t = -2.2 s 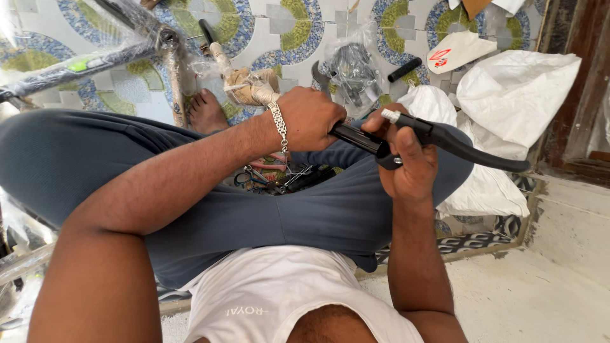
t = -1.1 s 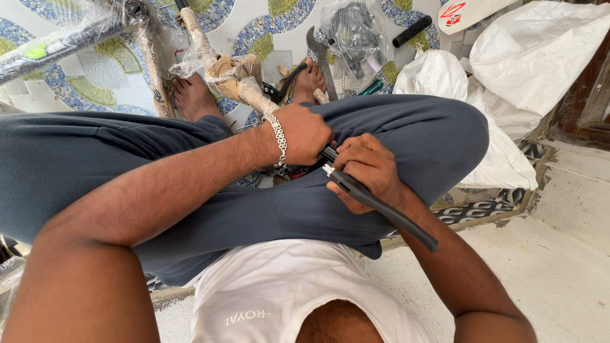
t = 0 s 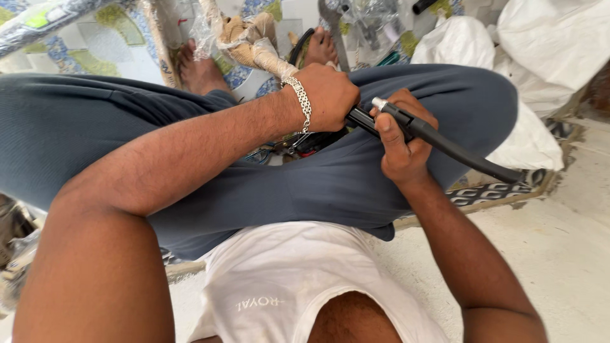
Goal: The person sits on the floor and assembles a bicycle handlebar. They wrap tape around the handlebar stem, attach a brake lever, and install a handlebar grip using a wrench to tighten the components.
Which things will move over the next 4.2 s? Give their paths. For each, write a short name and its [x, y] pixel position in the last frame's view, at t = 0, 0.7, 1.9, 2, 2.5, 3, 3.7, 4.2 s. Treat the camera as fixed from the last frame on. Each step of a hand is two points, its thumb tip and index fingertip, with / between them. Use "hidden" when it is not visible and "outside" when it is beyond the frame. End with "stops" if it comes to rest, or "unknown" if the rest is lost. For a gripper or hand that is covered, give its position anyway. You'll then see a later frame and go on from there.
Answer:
bicycle handlebar with wrapped stem: [255, 52] [255, 52] [290, 77] [302, 94] [337, 115] [326, 111] outside outside
black brake lever: [431, 136] [434, 134] [459, 207] [450, 229] [450, 225] [458, 188] outside hidden
large steel open-ended wrench: [336, 36] [336, 36] [336, 36] [336, 36] [336, 36] [336, 36] [328, 49] [326, 51]
left hand: [339, 119]/[341, 110] [340, 119]/[347, 106] [371, 152]/[375, 128] [381, 167]/[396, 142] [402, 184]/[387, 167] [389, 166]/[382, 161] outside outside
right hand: [382, 118]/[381, 128] [379, 114]/[372, 122] [372, 162]/[398, 161] [378, 180]/[396, 170] [421, 193]/[400, 185] [403, 162]/[395, 150] [417, 1]/[412, 7] [331, 56]/[341, 53]

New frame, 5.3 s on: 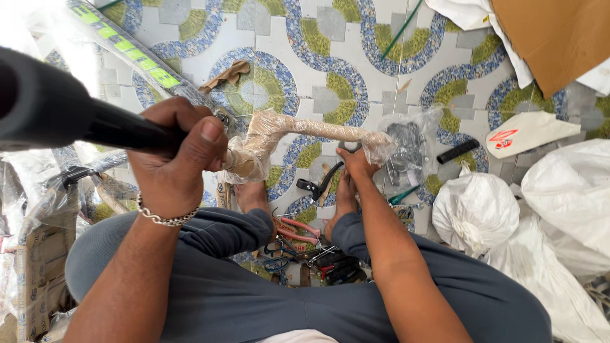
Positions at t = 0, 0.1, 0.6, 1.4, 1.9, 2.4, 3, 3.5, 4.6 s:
bicycle handlebar with wrapped stem: [250, 154] [251, 155] [246, 182] [286, 160] [294, 165] [296, 173] [258, 177] [256, 174] [254, 167]
black brake lever: [33, 100] [18, 94] [94, 83] [254, 105] [294, 108] [312, 121] [336, 152] [325, 139] [318, 143]
large steel open-ended wrench: [351, 152] [354, 151] [422, 184] outside outside outside [333, 325] outside [379, 334]
left hand: [213, 123]/[197, 153] [221, 120]/[203, 146] [252, 125]/[239, 158] [306, 162]/[292, 174] [316, 164]/[299, 176] [318, 175]/[310, 176] [317, 187]/[306, 185] [316, 180]/[300, 180] [318, 183]/[300, 170]
right hand: [338, 150]/[364, 143] [340, 151]/[365, 143] [449, 133]/[507, 133] outside outside outside outside outside outside

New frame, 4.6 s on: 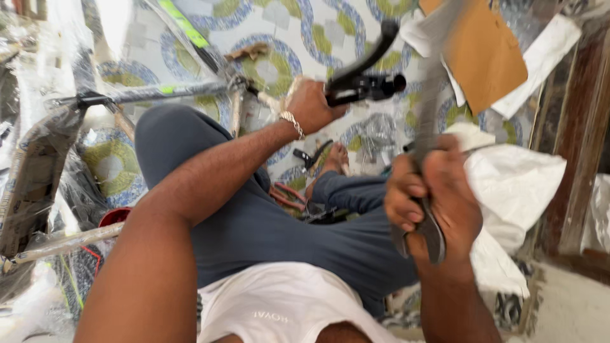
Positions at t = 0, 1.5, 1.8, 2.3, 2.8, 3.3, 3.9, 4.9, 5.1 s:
bicycle handlebar with wrapped stem: [297, 93] [290, 99] [292, 103] [274, 104] [301, 78] [380, 110] [374, 112] [382, 117] [384, 118]
black brake lever: [353, 76] [337, 104] [347, 109] [343, 136] [355, 63] [380, 74] [375, 82] [378, 92] [380, 98]
large steel open-ended wrench: [429, 119] [356, 147] [370, 135] [349, 159] [444, 138] [437, 101] [414, 93] [544, 105] [414, 101]
left hand: [348, 107]/[331, 101] [337, 118]/[334, 105] [337, 131]/[326, 118] [322, 142]/[311, 128] [356, 96]/[338, 91] [405, 117]/[389, 113] [398, 116]/[391, 110] [403, 121]/[397, 114] [405, 124]/[401, 115]
right hand: [442, 164]/[429, 146] [365, 158]/[342, 155] [372, 162]/[360, 144] [337, 183]/[338, 164] [393, 189]/[416, 157] [433, 172]/[454, 111] [489, 155]/[484, 126] [466, 144]/[497, 79] [421, 163]/[427, 100]

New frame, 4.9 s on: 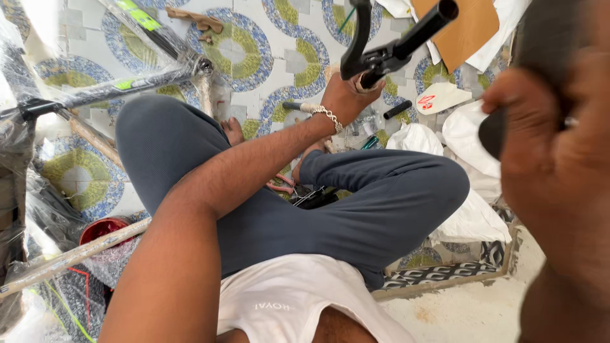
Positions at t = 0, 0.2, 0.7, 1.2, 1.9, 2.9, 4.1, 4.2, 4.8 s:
bicycle handlebar with wrapped stem: [362, 84] [364, 85] [368, 92] [355, 83] [300, 94] [323, 62] [285, 108] [294, 109] [283, 125]
black brake lever: [356, 57] [359, 63] [360, 74] [355, 61] [334, 70] [321, 71] [365, 138] [373, 140] [357, 151]
large steel open-ended wrench: [543, 57] [401, 64] [417, 70] [486, 66] [545, 126] [325, 96] stops
black rubber handlebar grip: [396, 110] [396, 110] [396, 110] [396, 110] [396, 110] [395, 85] [452, 192] [456, 192] [476, 190]
left hand: [384, 87]/[377, 80] [387, 89]/[381, 80] [388, 96]/[382, 77] [382, 93]/[375, 83] [352, 108]/[339, 92] [345, 93]/[328, 87] [345, 172]/[338, 120] [358, 172]/[357, 111] [341, 185]/[340, 148]
right hand: [463, 106]/[498, 32] [411, 130]/[415, 62] [441, 130]/[442, 75] [461, 125]/[494, 68] [468, 135]/[486, 120] [377, 91]/[398, 93] [411, 206]/[428, 185] [410, 201]/[429, 188] [427, 196]/[454, 197]

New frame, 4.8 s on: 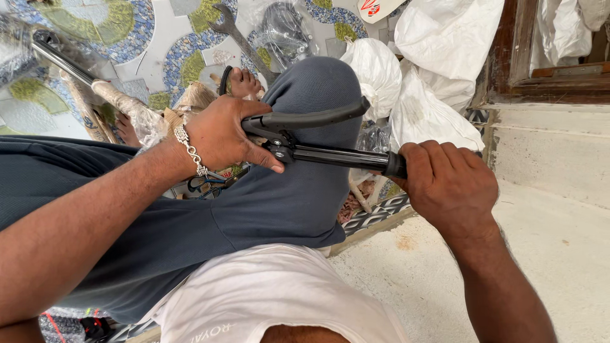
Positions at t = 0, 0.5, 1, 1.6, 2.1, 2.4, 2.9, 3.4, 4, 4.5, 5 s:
bicycle handlebar with wrapped stem: [173, 124] [168, 111] [202, 9] outside outside outside [171, 33] [179, 43] [175, 58] [166, 58] [151, 33]
black brake lever: [286, 124] [305, 124] [243, 8] outside outside outside outside outside outside outside outside
large steel open-ended wrench: [246, 48] [246, 48] [246, 48] [249, 48] [260, 47] [265, 28] outside outside outside [275, 6] outside
black rubber handlebar grip: [419, 169] [399, 164] outside outside outside outside outside outside outside outside outside
left hand: [276, 175]/[266, 125] [286, 170]/[275, 114] [254, 50]/[228, 8] outside outside outside [203, 18]/outside [210, 36]/[186, 5] [207, 45]/[184, 18] [205, 39]/[184, 9] outside
right hand: [382, 160]/[415, 151] [362, 188]/[398, 169] [317, 91]/[337, 46] [255, 65]/[265, 54] [263, 74]/[273, 64] [273, 55]/[276, 53] outside [383, 42]/outside [398, 3]/outside [377, 36]/outside [304, 38]/outside

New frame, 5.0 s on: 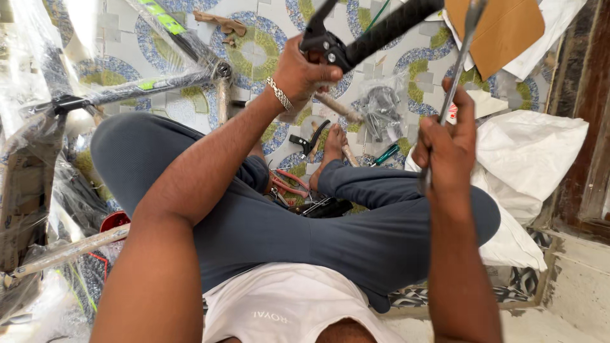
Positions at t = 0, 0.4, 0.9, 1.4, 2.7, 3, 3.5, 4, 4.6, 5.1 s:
bicycle handlebar with wrapped stem: [310, 88] [286, 58] [288, 44] [287, 85] [383, 41] [398, 42] [416, 33] [307, 89] [320, 69] [294, 45]
black brake lever: [317, 30] outside outside outside outside outside outside hidden hidden hidden
large steel open-ended wrench: [453, 91] [353, 124] [344, 131] [368, 131] stops
black rubber handlebar grip: [393, 29] outside outside [333, 7] [285, 19] [283, 31] outside hidden hidden hidden
left hand: [340, 73]/[330, 51] [289, 9]/outside outside [291, 19]/outside [328, 52]/outside [332, 56]/outside [338, 57]/[329, 44] [359, 69]/[334, 46] [314, 66]/[285, 76] [291, 25]/[263, 37]
right hand: [421, 124]/[441, 89] [340, 129]/[341, 130] [334, 143]/[340, 143] [321, 116]/[336, 94] [372, 102]/[366, 108] [384, 106]/[382, 117] [371, 103]/[375, 108] [327, 122]/[328, 112] [376, 128]/[396, 100] [305, 153]/[308, 146]

